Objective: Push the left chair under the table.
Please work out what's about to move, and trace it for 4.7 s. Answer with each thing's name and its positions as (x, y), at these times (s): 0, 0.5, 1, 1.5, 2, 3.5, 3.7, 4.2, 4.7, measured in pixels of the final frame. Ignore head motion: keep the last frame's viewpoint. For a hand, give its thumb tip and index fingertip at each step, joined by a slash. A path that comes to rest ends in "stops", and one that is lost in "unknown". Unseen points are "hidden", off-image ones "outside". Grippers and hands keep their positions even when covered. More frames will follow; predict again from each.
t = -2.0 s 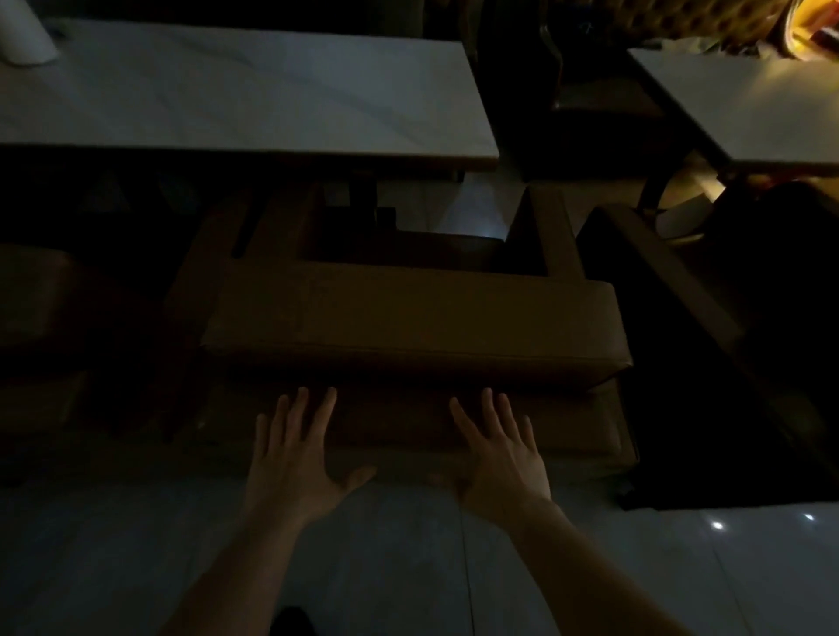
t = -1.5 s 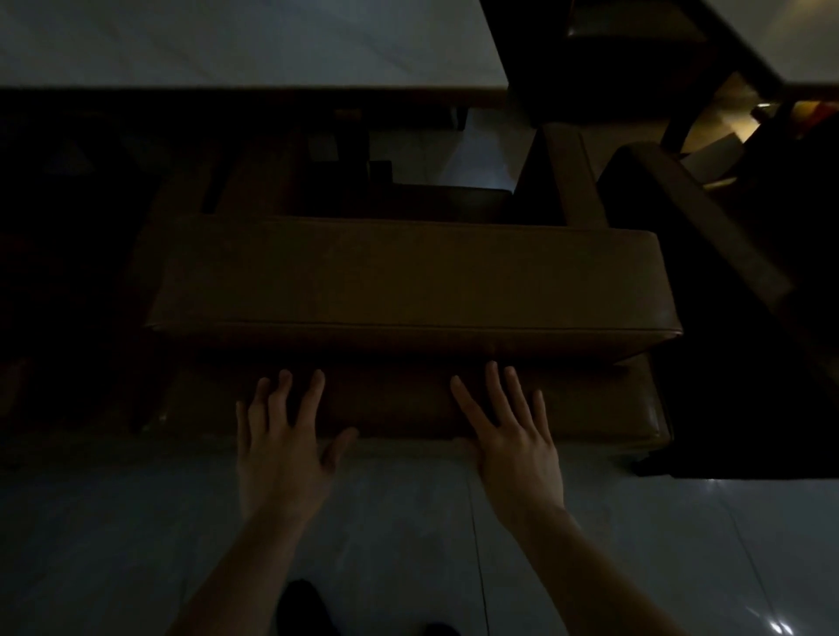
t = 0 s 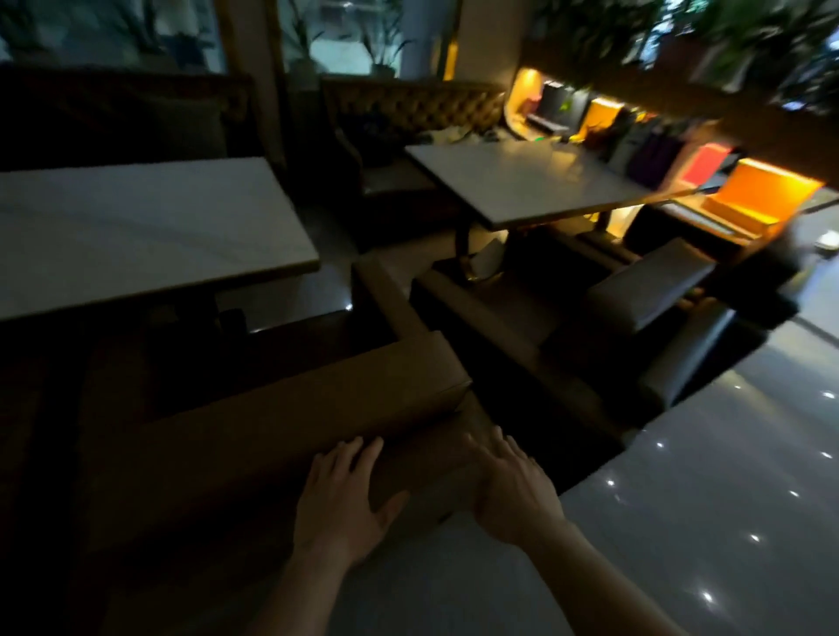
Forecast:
brown leather armchair: (606, 321) (606, 321) (606, 321) (606, 321) (606, 321) (595, 296) (601, 290) (486, 313) (486, 313)
left hand: (408, 484)/(379, 429) (765, 498)/(708, 416) outside outside/(792, 315) (721, 349)/(678, 322) (677, 353)/(648, 328) (695, 326)/(663, 306) (813, 306)/(762, 283) outside
right hand: (474, 492)/(466, 426) (802, 506)/(819, 443) outside outside (735, 337)/(716, 302) (709, 333)/(676, 307) (717, 325)/(681, 302) (831, 303)/(791, 277) outside

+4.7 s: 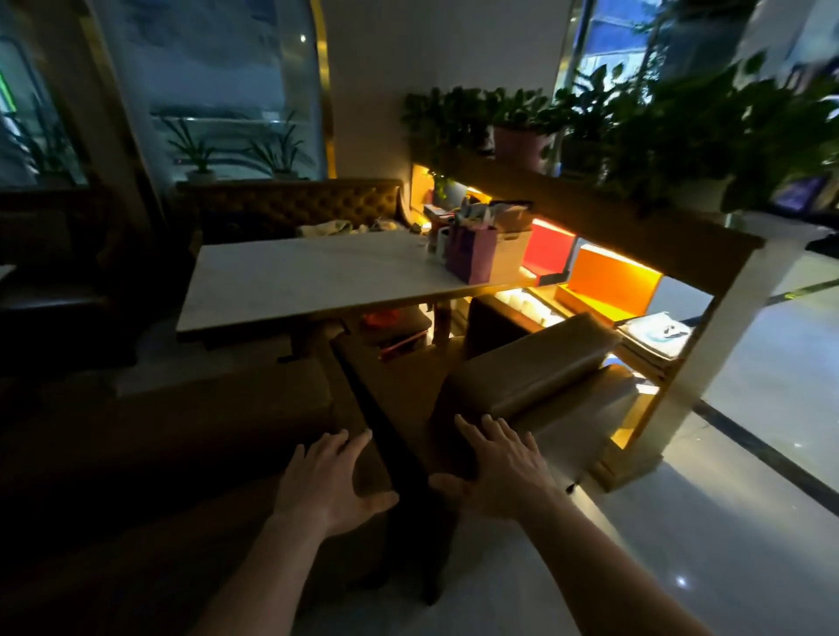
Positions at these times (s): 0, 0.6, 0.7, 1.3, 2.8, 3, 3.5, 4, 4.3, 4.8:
brown leather armchair: (524, 374) (524, 374) (524, 374) (524, 374) (555, 425) (547, 418) (504, 373) (491, 361) stops
left hand: (397, 494)/(369, 424) (624, 465)/(576, 412) (623, 452)/(579, 405) (585, 424)/(551, 399) (604, 486)/(572, 453) (594, 473)/(564, 443) (550, 419)/(526, 397) (537, 408)/(513, 386) stops
right hand: (432, 479)/(459, 410) (652, 445)/(655, 395) (645, 438)/(646, 391) (613, 407)/(604, 376) (649, 467)/(640, 451) (638, 457)/(627, 439) (589, 406)/(581, 380) (573, 396)/(567, 372) stops

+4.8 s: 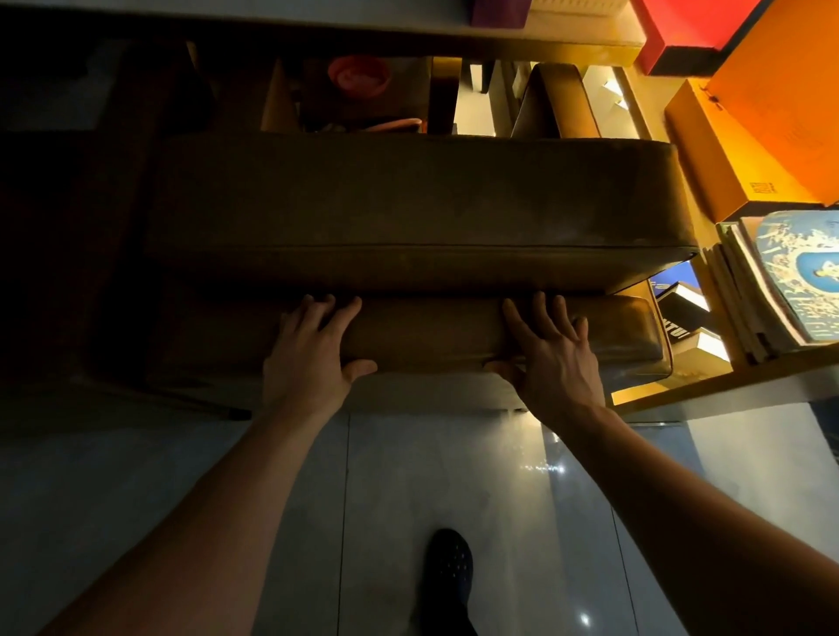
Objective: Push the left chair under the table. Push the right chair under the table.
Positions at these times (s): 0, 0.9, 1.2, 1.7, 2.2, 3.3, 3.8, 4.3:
brown leather armchair: (59, 236) (59, 236) (59, 236) (59, 236) (59, 236) (59, 236) outside outside
brown leather armchair: (419, 206) (441, 238) stops
left hand: (377, 359)/(352, 295) (369, 384)/(333, 311) (299, 421)/(256, 311) outside outside outside outside outside
right hand: (488, 359)/(510, 296) (474, 369)/(499, 298) (435, 405)/(471, 304) (121, 610)/(161, 384) outside outside outside outside

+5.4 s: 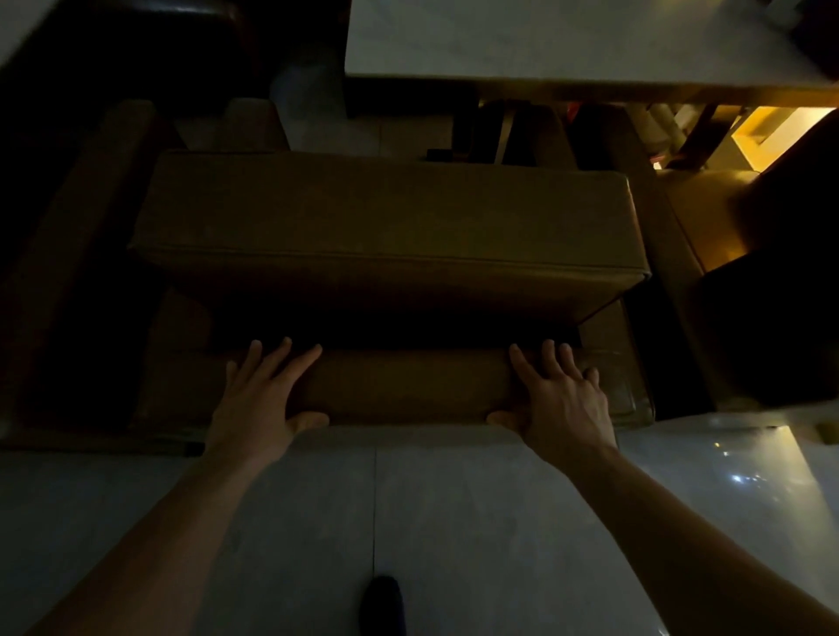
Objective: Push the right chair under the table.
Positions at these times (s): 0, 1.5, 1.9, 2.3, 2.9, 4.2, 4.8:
brown leather armchair: (55, 282) (55, 282) (55, 282) (55, 282) (55, 282) outside outside
brown leather armchair: (391, 226) outside stops
left hand: (328, 408)/(313, 339) (336, 456)/(304, 361) outside/(128, 442) outside unknown
right hand: (485, 410)/(517, 338) (494, 456)/(528, 363) (462, 624)/(526, 420) outside/(258, 522) unknown

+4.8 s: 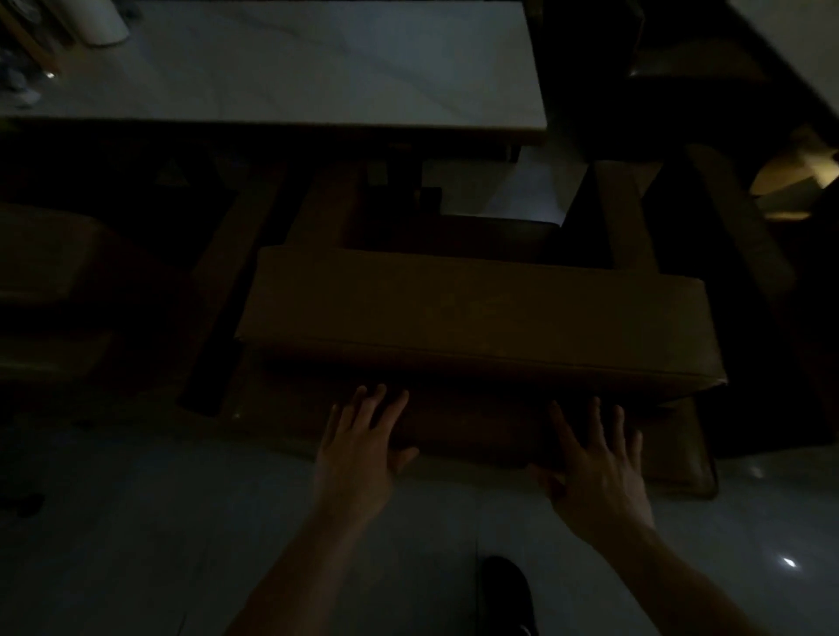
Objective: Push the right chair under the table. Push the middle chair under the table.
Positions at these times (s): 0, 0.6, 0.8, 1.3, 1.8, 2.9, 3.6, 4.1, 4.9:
brown leather armchair: (478, 325) (509, 325) (509, 307) (510, 314) (513, 292) (509, 309) (446, 296) stops
left hand: (415, 445)/(402, 390) (364, 433)/(357, 381) (367, 401)/(357, 352) (373, 413)/(362, 364) (380, 400)/(367, 352) (381, 402)/(369, 354) (499, 488)/(467, 379) outside outside
right hand: (530, 461)/(559, 399) (466, 446)/(483, 395) (464, 421)/(480, 369) (481, 428)/(486, 384) (488, 418)/(495, 366) (487, 413)/(495, 363) (579, 540)/(600, 428) outside outside

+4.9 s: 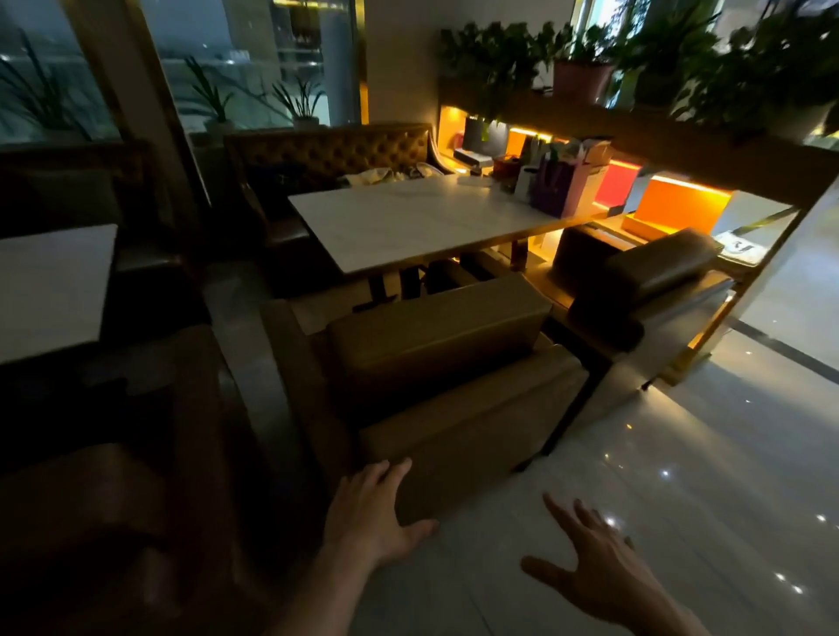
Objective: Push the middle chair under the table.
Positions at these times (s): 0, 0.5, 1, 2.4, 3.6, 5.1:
brown leather armchair: (439, 334) (439, 334) (445, 327) (430, 355) (428, 345) (424, 352)
left hand: (440, 518)/(407, 454) (459, 432)/(424, 394) (447, 428)/(410, 393) (404, 481)/(372, 436) (402, 465)/(371, 424) (406, 470)/(376, 430)
right hand: (521, 558)/(546, 486) (530, 424)/(538, 389) (490, 410)/(483, 366) (461, 450)/(455, 403) (460, 438)/(453, 393) (457, 442)/(453, 394)

